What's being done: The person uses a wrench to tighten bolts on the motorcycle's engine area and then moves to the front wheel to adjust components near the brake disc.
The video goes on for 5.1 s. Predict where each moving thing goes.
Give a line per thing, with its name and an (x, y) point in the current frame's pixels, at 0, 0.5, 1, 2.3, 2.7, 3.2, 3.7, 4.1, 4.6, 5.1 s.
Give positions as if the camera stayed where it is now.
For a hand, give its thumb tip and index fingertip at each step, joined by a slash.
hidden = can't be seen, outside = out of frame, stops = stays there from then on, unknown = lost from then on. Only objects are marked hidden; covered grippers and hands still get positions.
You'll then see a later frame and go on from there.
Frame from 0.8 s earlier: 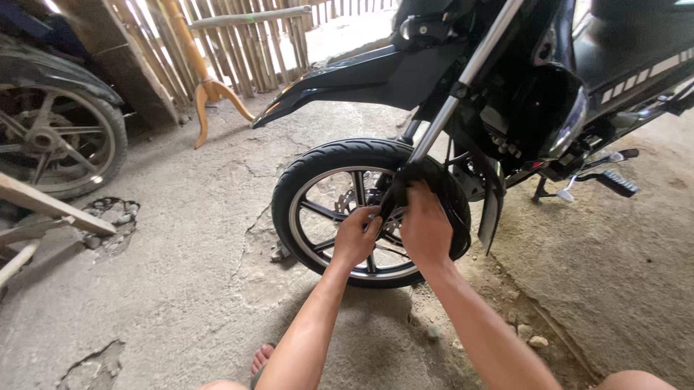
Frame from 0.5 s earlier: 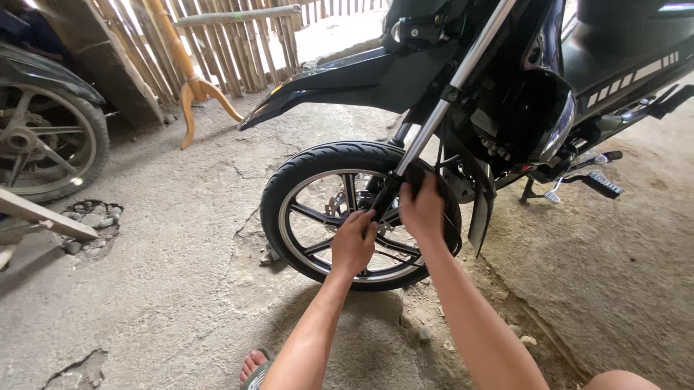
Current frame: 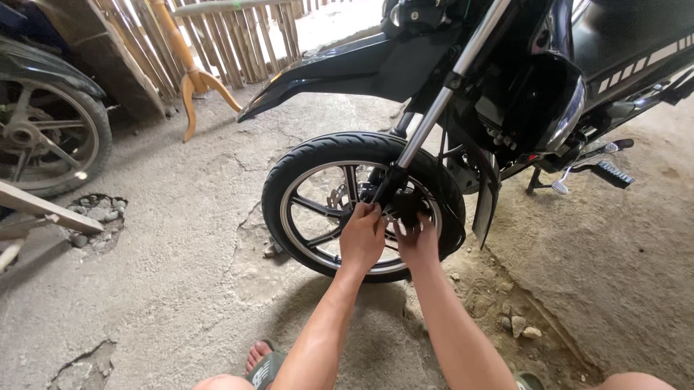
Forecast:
dark cloth piece: (408, 208) (439, 226) (403, 187) (378, 195) (376, 203) (365, 185) (371, 186) (365, 222) (355, 219) (346, 218)
left hand: (382, 217)/(381, 208) (386, 217)/(383, 212) (385, 224)/(385, 211) (373, 208)/(375, 197) (374, 223)/(366, 204) (364, 198)/(365, 184) (368, 191)/(371, 191) (353, 227)/(353, 218) (342, 241)/(346, 230) (347, 225)/(345, 231)
right hand: (419, 215)/(418, 207) (455, 229)/(460, 220) (410, 203)/(414, 185) (393, 249)/(388, 249) (398, 244)/(396, 244) (409, 209)/(403, 197) (396, 198)/(395, 195) (383, 232)/(380, 222) (378, 230)/(376, 222) (396, 229)/(391, 226)

